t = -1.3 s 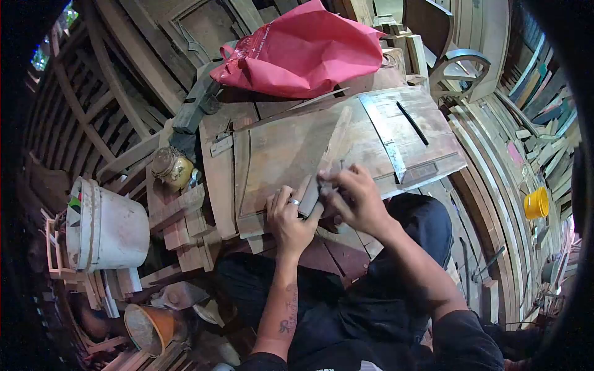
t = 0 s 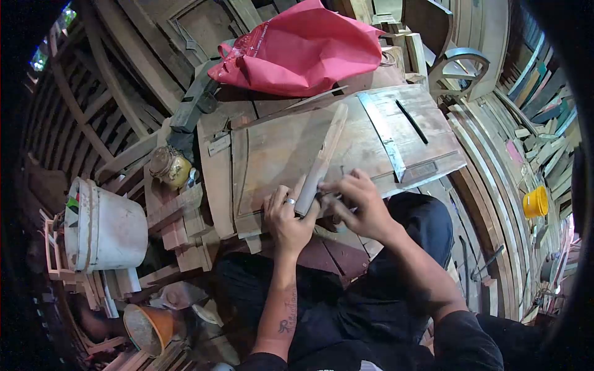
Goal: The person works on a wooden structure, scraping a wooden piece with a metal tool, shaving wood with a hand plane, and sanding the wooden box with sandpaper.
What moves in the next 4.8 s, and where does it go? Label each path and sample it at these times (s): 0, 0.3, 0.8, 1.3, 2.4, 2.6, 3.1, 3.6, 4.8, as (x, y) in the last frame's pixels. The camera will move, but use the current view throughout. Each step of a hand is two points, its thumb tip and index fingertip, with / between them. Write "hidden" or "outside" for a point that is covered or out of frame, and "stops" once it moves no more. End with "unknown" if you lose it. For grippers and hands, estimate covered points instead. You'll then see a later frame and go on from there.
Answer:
small folded piece of sandpaper: (326, 198) (316, 196) (326, 182) (322, 185) (322, 190) (313, 205) (312, 206) (320, 188) (318, 200)
right hand: (328, 205)/(322, 186) (321, 205)/(312, 184) (324, 195)/(320, 175) (325, 194)/(320, 174) (323, 198)/(319, 180) (318, 209)/(312, 190) (316, 215)/(313, 201) (320, 200)/(316, 178) (318, 213)/(310, 195)

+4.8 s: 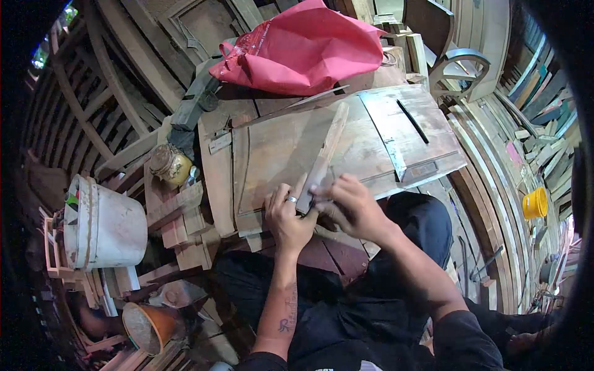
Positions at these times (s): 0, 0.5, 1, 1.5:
small folded piece of sandpaper: (319, 198) (324, 180) (322, 184) (317, 192)
right hand: (319, 212)/(312, 193) (325, 188)/(323, 169) (323, 194)/(319, 175) (319, 202)/(315, 183)

